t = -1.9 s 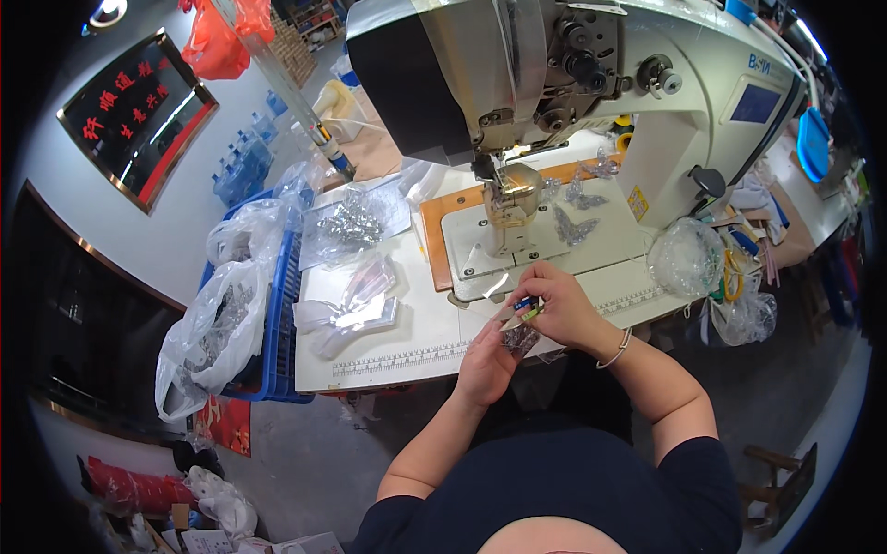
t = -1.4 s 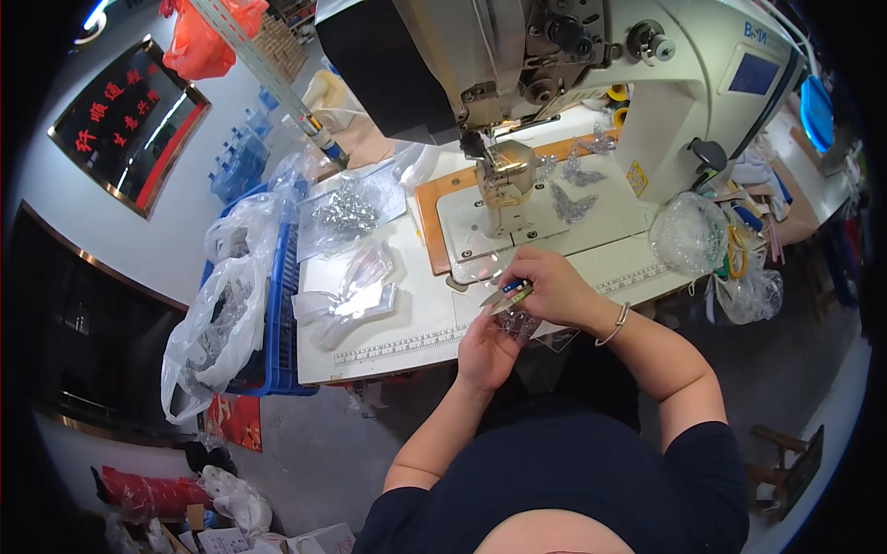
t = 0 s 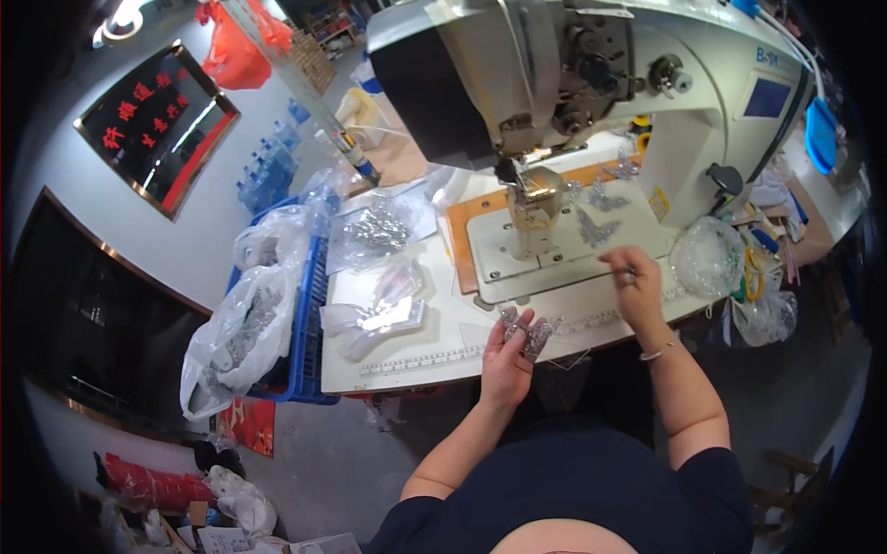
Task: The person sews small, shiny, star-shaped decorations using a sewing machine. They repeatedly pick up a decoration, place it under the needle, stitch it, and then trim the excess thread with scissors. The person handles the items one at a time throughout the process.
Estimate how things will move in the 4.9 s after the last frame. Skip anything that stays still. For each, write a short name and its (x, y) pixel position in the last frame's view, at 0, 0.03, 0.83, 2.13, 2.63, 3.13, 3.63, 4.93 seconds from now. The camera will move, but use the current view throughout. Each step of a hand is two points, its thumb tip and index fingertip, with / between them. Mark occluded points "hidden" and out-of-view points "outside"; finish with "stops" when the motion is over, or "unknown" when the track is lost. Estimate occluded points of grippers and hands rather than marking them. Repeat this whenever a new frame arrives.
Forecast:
green and blue thread snips: (628, 274) (636, 278) (602, 304) (548, 323) (561, 310) (584, 283) (611, 276) (616, 277)
silver butterfly on clear strap: (527, 332) (523, 331) (529, 326) (535, 330) (539, 335) (533, 339) (528, 336) (550, 349)
left hand: (523, 334)/(518, 310) (518, 334)/(513, 310) (519, 332)/(510, 304) (540, 340)/(528, 312) (549, 348)/(541, 317) (530, 337)/(527, 322) (520, 333)/(517, 318) (522, 344)/(545, 317)
right hand: (589, 276)/(586, 266) (607, 269)/(602, 269) (561, 315)/(567, 306) (540, 323)/(537, 306) (544, 324)/(544, 311) (562, 288)/(563, 280) (608, 289)/(615, 267) (560, 346)/(557, 338)

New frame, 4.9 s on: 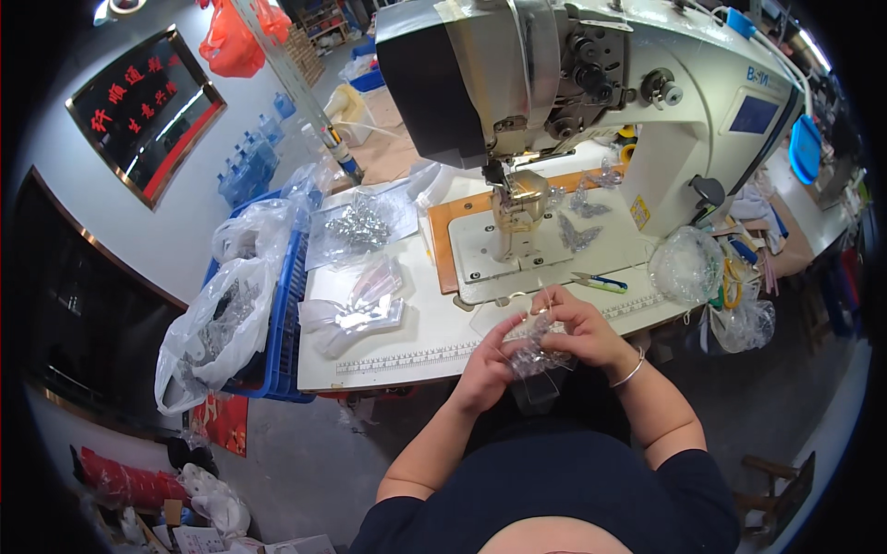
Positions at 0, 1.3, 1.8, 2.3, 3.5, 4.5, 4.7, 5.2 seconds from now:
silver butterfly on clear strap: (532, 349) (519, 338) (520, 344) (515, 352) (511, 206) stops
left hand: (504, 344)/(528, 318) (515, 346)/(511, 338) (513, 353)/(512, 336) (504, 360)/(509, 321) (498, 205)/(497, 199) (489, 194)/(488, 193) stops
right hand: (542, 346)/(540, 338) (541, 338)/(540, 323) (538, 336)/(540, 328) (533, 344)/(539, 337) (528, 190)/(538, 200) (519, 183)/(522, 180) (520, 181)/(527, 180) (527, 180)/(526, 173)

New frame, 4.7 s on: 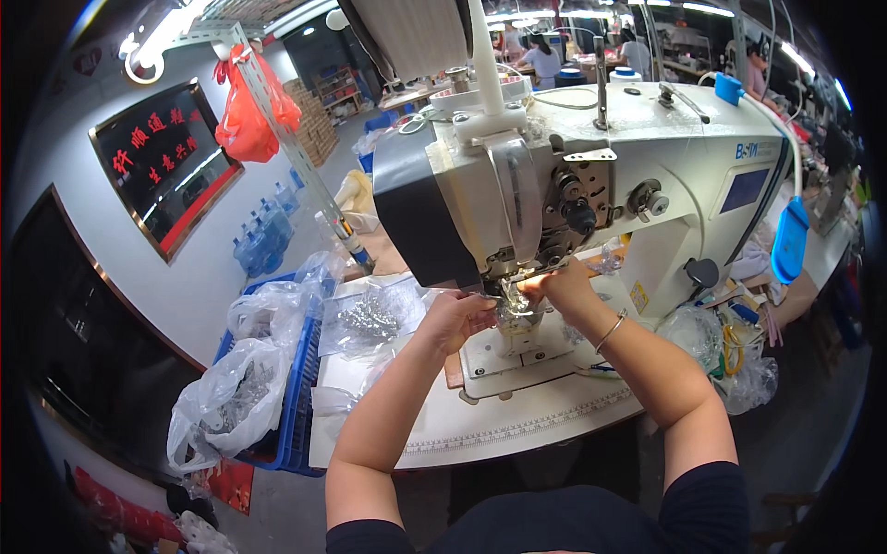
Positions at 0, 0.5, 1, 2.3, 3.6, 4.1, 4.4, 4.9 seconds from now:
green and blue thread snips: (599, 371) (599, 371) (599, 371) (531, 428) (582, 399) (543, 439) (535, 434) (540, 420)
silver butterfly on clear strap: (513, 305) (509, 306) (510, 305) (497, 428) (503, 423) (498, 442) (502, 441) (514, 424)
left hand: (491, 301)/(491, 293) (488, 299)/(489, 291) (487, 299)/(489, 288) (489, 438)/(488, 417) (482, 440)/(487, 438) (490, 461)/(503, 472) (493, 458)/(504, 467) (508, 437)/(506, 412)
right hand: (520, 283)/(527, 279) (527, 282)/(525, 274) (519, 284)/(526, 280) (526, 430)/(526, 412) (570, 407)/(573, 380) (546, 444)/(547, 425) (526, 445)/(526, 433) (528, 427)/(531, 401)

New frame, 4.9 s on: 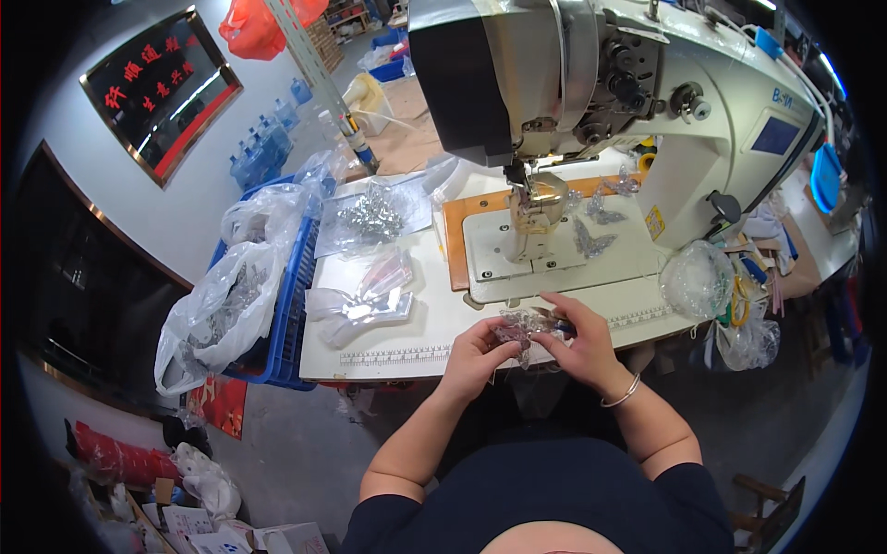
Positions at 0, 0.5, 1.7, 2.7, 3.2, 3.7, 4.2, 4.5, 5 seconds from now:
green and blue thread snips: (557, 327) (545, 343) (541, 332) (538, 332) (540, 333) (538, 337) (545, 335) (599, 305) (621, 294)
silver butterfly on clear strap: (524, 332) (525, 330) (517, 336) (517, 340) (515, 341) (522, 344) (521, 343) (473, 313) (513, 327)
left hand: (515, 348)/(515, 320) (519, 344)/(514, 319) (511, 339)/(506, 322) (512, 342)/(507, 325) (510, 343)/(506, 326) (518, 349)/(512, 331) (512, 346)/(507, 329) (484, 335)/(485, 313) (531, 355)/(511, 311)
right hand: (539, 337)/(546, 308) (554, 337)/(548, 315) (551, 343)/(551, 321) (545, 340)/(548, 325) (550, 339)/(552, 324) (551, 344)/(548, 329) (552, 340)/(556, 325) (600, 313)/(603, 297) (543, 319)/(534, 317)

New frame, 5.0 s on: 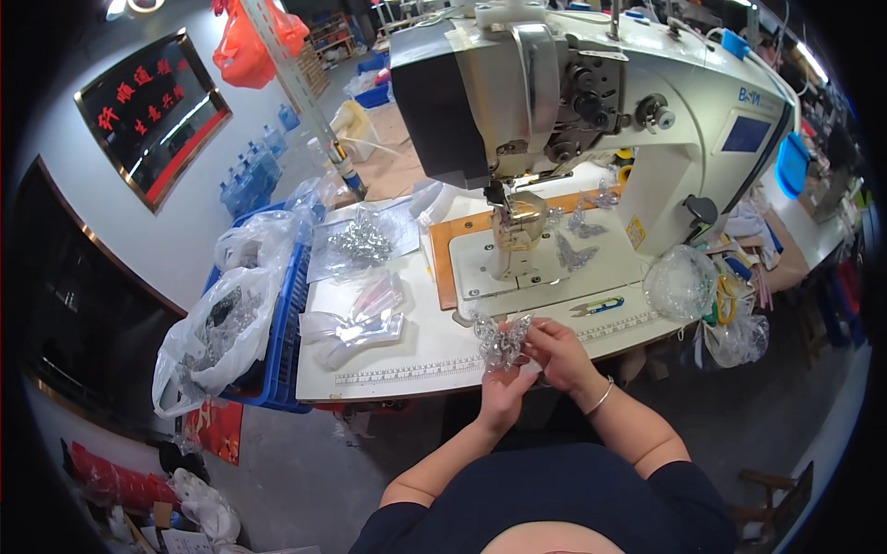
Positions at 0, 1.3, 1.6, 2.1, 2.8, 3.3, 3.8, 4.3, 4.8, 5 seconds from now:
silver butterfly on clear strap: (502, 341) (486, 337) (347, 224) (362, 236) hidden hidden hidden hidden hidden hidden
silver butterfly decoration: (574, 255) (574, 255) (574, 255) (574, 255) (574, 255) (571, 258) (596, 280) (604, 311) (516, 369) (519, 365)
clear plastic strap: hidden hidden hidden hidden (299, 337) (511, 319) (498, 345) (504, 339) stops
left hand: (520, 366)/(500, 326) (478, 346)/(464, 319) (351, 231)/(339, 220) (370, 262)/(360, 266) (276, 331)/(280, 323) (516, 336)/(510, 313) (504, 387)/(512, 366) (483, 396)/(496, 385) (515, 390)/(496, 359) (509, 381)/(495, 350)
right hand: (531, 332)/(522, 330) (526, 339)/(527, 317) (581, 317)/(583, 303) (613, 308)/(613, 297) (577, 312)/(579, 301) (566, 278)/(572, 255) (599, 290)/(603, 281) (618, 316)/(615, 295) (531, 393)/(542, 362) (532, 379)/(536, 352)

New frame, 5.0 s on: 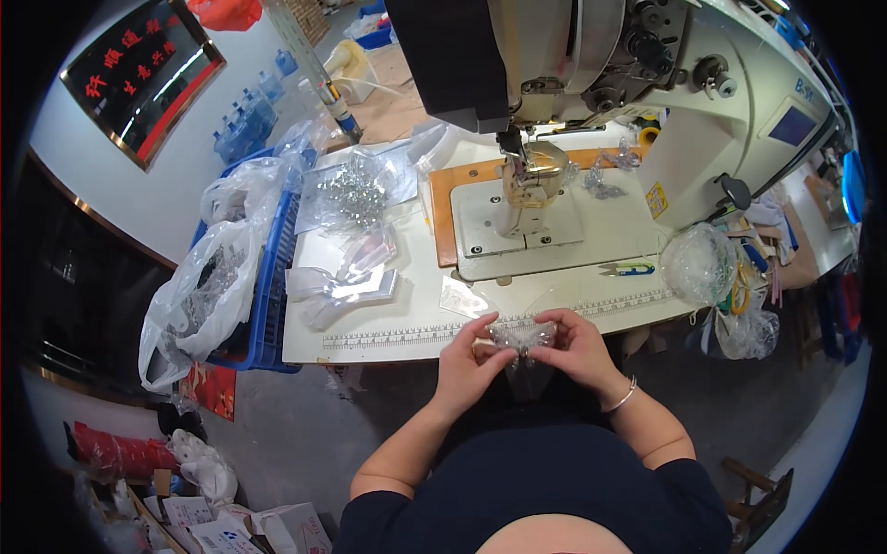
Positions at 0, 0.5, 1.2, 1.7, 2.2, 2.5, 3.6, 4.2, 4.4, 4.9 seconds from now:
silver butterfly decoration: (521, 337) (515, 330) (512, 332) (514, 332) (516, 332) (514, 330) (473, 302) (489, 321) (491, 326) (495, 331)
clear plastic strap: (503, 306) (503, 306) (503, 306) (503, 306) (503, 306) (503, 306) (468, 322) (485, 330) (487, 334) (491, 339)
left hand: (509, 352)/(496, 316) (501, 327)/(495, 307) (503, 335)/(490, 302) (497, 335)/(487, 303) (495, 332)/(489, 300) (494, 324)/(490, 293) (466, 313)/(464, 296) (486, 339)/(477, 300) (487, 342)/(479, 306) (490, 346)/(485, 309)
right hand: (534, 351)/(540, 322) (525, 327)/(534, 322) (527, 337)/(546, 326) (527, 336)/(544, 329) (531, 338)/(546, 328) (529, 333)/(546, 331) (526, 304)/(533, 282) (518, 336)/(520, 326) (515, 340)/(518, 330) (516, 339)/(521, 337)

